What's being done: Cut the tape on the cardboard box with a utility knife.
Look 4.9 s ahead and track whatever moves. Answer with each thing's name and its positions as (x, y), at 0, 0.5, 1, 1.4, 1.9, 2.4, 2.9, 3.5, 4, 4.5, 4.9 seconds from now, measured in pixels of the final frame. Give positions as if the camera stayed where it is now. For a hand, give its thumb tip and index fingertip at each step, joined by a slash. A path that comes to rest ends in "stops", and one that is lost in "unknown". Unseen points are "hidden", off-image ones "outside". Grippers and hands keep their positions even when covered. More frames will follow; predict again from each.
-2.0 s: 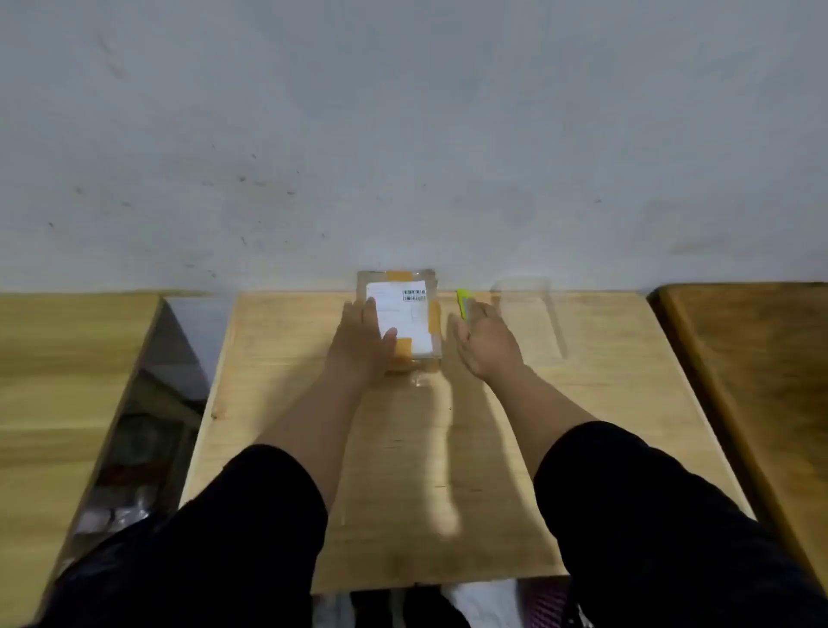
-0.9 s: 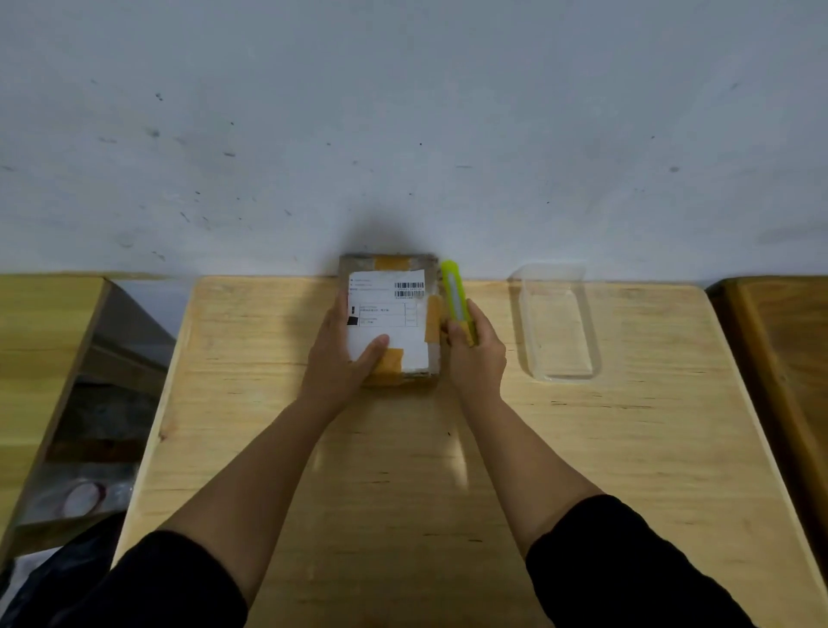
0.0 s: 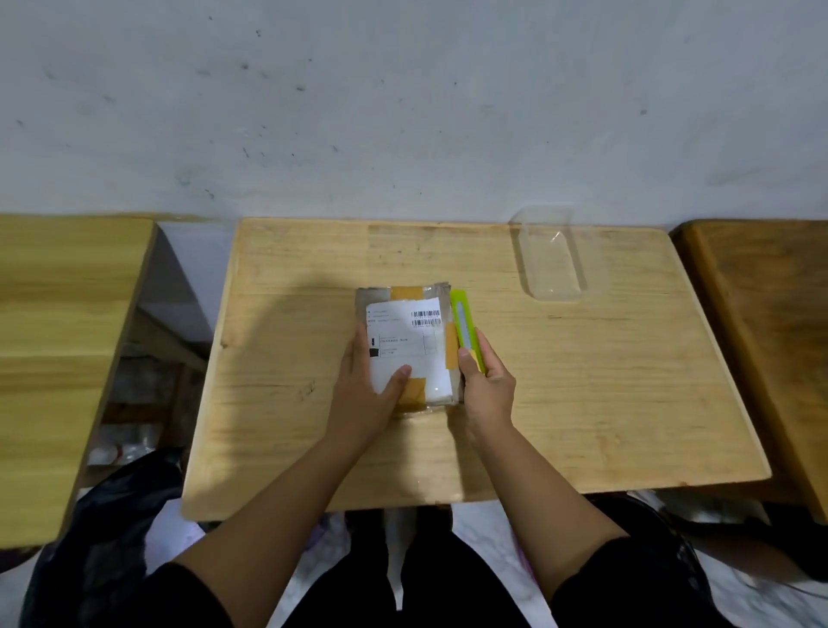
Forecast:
cardboard box with shipping label: (408, 347) (415, 375) stops
lime green utility knife: (466, 329) (474, 348) (464, 323) (456, 315) (433, 294) (425, 292) (425, 294) (450, 296) (453, 293) (456, 283) (431, 297)
left hand: (406, 364)/(361, 317) (413, 392)/(369, 339) (403, 360)/(351, 317) stops
right hand: (458, 352)/(470, 331) (486, 368)/(482, 357) (466, 342)/(464, 303) (471, 329)/(462, 306) (449, 292)/(432, 281) (441, 288)/(419, 279) (443, 286)/(419, 277) (470, 291)/(444, 283) (473, 285)/(449, 285) (474, 275)/(449, 266) (449, 289)/(425, 281)

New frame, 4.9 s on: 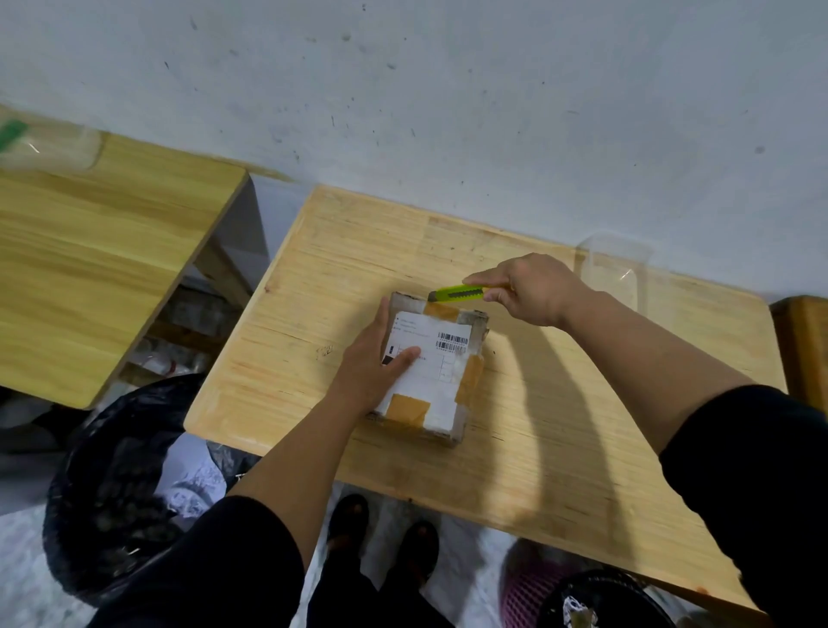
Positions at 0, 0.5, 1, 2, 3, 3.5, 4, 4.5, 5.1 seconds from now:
lime green utility knife: (463, 293) (512, 310) (502, 390) (486, 450) (419, 426) (446, 434) (474, 414) (466, 421) (460, 424)
left hand: (417, 344)/(382, 291) (418, 344)/(382, 292) (411, 347)/(386, 298) (413, 361)/(384, 306) (397, 360)/(383, 307) stops
right hand: (483, 289)/(462, 276) (535, 312)/(516, 292) (516, 406)/(517, 370) (499, 465)/(500, 430) (439, 433)/(417, 404) (475, 439)/(446, 414) (488, 425)/(489, 398) (473, 434)/(479, 402) (475, 448)/(488, 419)

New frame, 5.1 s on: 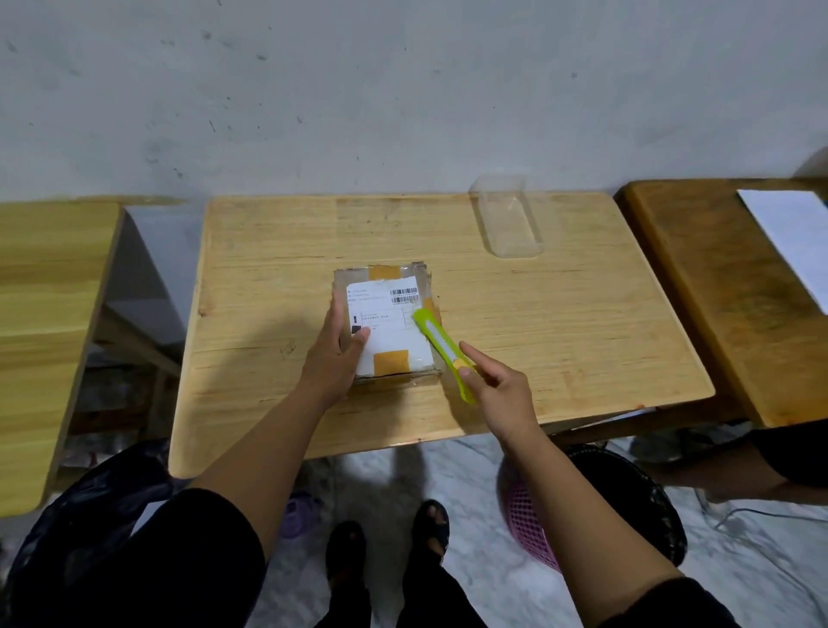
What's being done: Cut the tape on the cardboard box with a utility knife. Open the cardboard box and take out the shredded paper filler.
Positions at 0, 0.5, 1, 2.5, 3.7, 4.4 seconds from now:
cardboard box with shipping label: (386, 322) (390, 321) (393, 322) (409, 293) (415, 291) (417, 279)
lime green utility knife: (442, 350) (459, 239) (460, 217) stops
left hand: (366, 325)/(334, 285) (367, 324)/(335, 286) (371, 322)/(338, 291) (407, 334)/(346, 272) (402, 332)/(350, 274) (411, 329)/(363, 277)
right hand: (459, 367)/(460, 341) (458, 264)/(465, 248) (451, 238)/(458, 228) (450, 321)/(448, 315) (468, 313)/(463, 309) (475, 230)/(470, 219)

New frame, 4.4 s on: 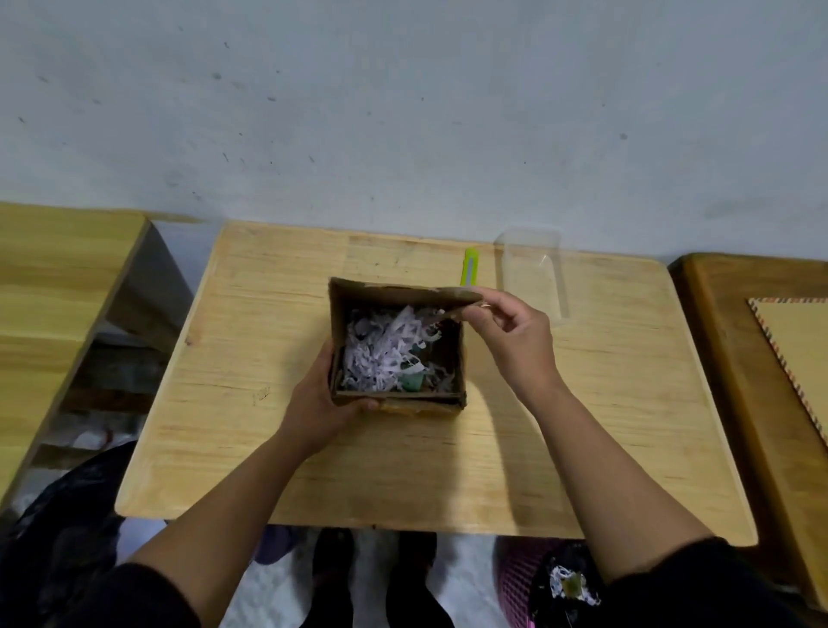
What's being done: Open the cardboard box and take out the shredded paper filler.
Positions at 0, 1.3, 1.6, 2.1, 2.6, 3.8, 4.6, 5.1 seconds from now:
cardboard box with shipping label: (399, 347) (400, 318) (397, 320) (404, 340) stops
white shredded paper filler: (388, 350) (388, 350) (388, 350) (394, 353) (397, 358) (399, 364) (414, 312) (423, 253)
left hand: (383, 402)/(345, 333) (382, 406)/(329, 321) (381, 395)/(341, 324) (387, 389)/(386, 311) (382, 376)/(389, 301) (387, 374)/(392, 321) (415, 334)/(418, 276) (413, 296)/(428, 204)
right hand: (463, 310)/(463, 294) (459, 308)/(463, 271) (455, 316)/(458, 292) (402, 386)/(412, 310) (409, 384)/(397, 307) (406, 377)/(398, 325) (422, 343)/(411, 282) (435, 304)/(427, 218)

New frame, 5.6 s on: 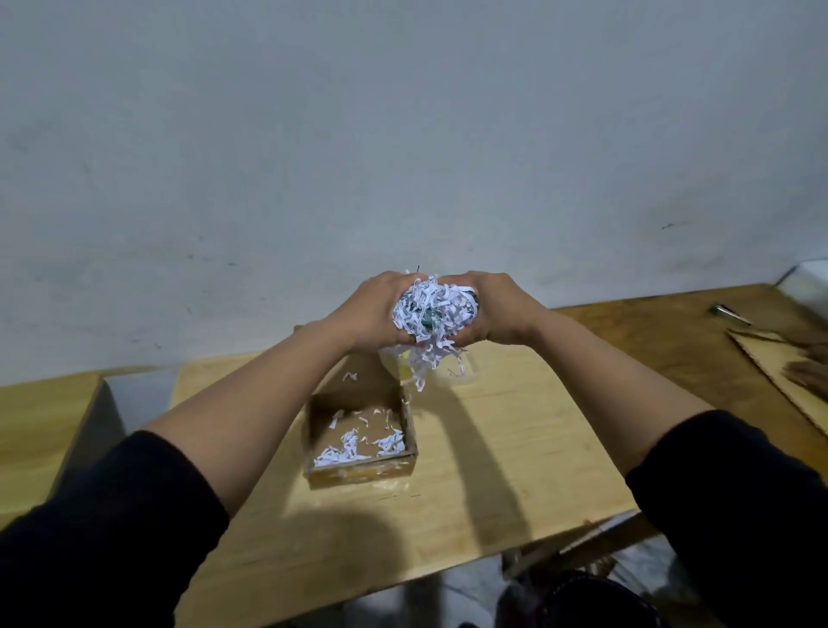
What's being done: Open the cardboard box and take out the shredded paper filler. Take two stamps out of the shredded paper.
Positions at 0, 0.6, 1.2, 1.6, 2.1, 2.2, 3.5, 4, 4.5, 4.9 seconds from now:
white shredded paper filler: (433, 312) (528, 394) (511, 423) (511, 423) (523, 441) (519, 446) (523, 447) (525, 448) (522, 449) (540, 392)
left hand: (425, 341)/(431, 276) (542, 412)/(519, 382) (505, 459)/(477, 398) (497, 435)/(495, 419) (495, 425)/(485, 407) (498, 425)/(490, 410) (481, 434)/(469, 408) (491, 414)/(486, 400) (485, 430)/(465, 408) (478, 426)/(465, 408)
right hand: (447, 349)/(431, 290) (541, 417)/(517, 375) (529, 447)/(502, 387) (516, 425)/(513, 421) (520, 412)/(509, 395) (507, 421)/(500, 407) (504, 419)/(503, 421) (528, 400)/(502, 388) (522, 403)/(507, 399) (507, 406)/(499, 404)

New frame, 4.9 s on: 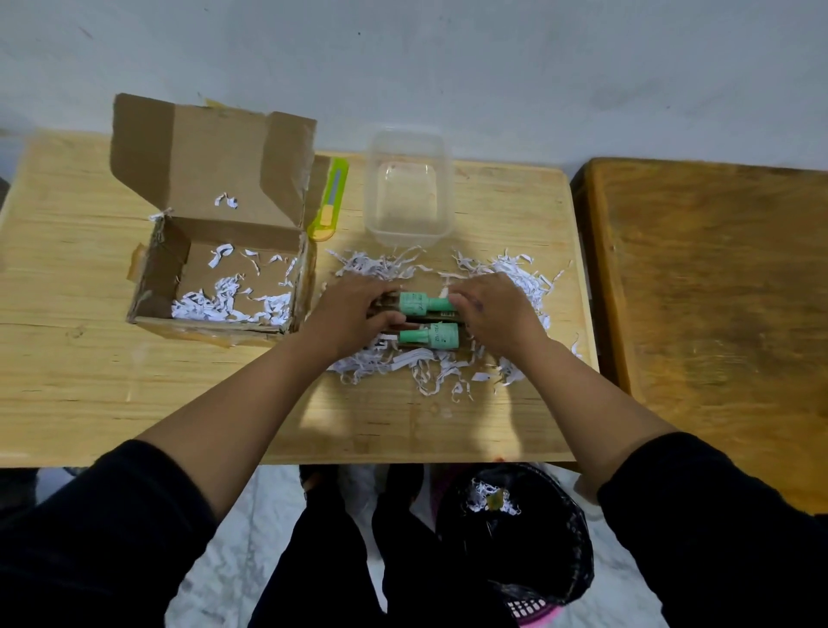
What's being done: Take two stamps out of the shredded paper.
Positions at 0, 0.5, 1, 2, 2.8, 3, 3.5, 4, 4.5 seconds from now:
mint green stamp on cardboard backing: (431, 337) (432, 339) (433, 343) (433, 339) (431, 339) (431, 340) (430, 338) (438, 325) (477, 256)
left hand: (401, 313)/(397, 282) (396, 368)/(394, 293) (414, 362)/(418, 324) (407, 354)/(406, 333) (392, 348)/(412, 330) (386, 341)/(405, 329) (368, 343)/(373, 325) (400, 353)/(384, 305) (423, 346)/(369, 280)
right hand: (453, 295)/(449, 287) (452, 359)/(453, 290) (445, 360)/(439, 331) (444, 356)/(440, 322) (442, 357)/(439, 324) (443, 356)/(438, 321) (454, 361)/(456, 316) (451, 345)/(455, 307) (481, 287)/(495, 260)

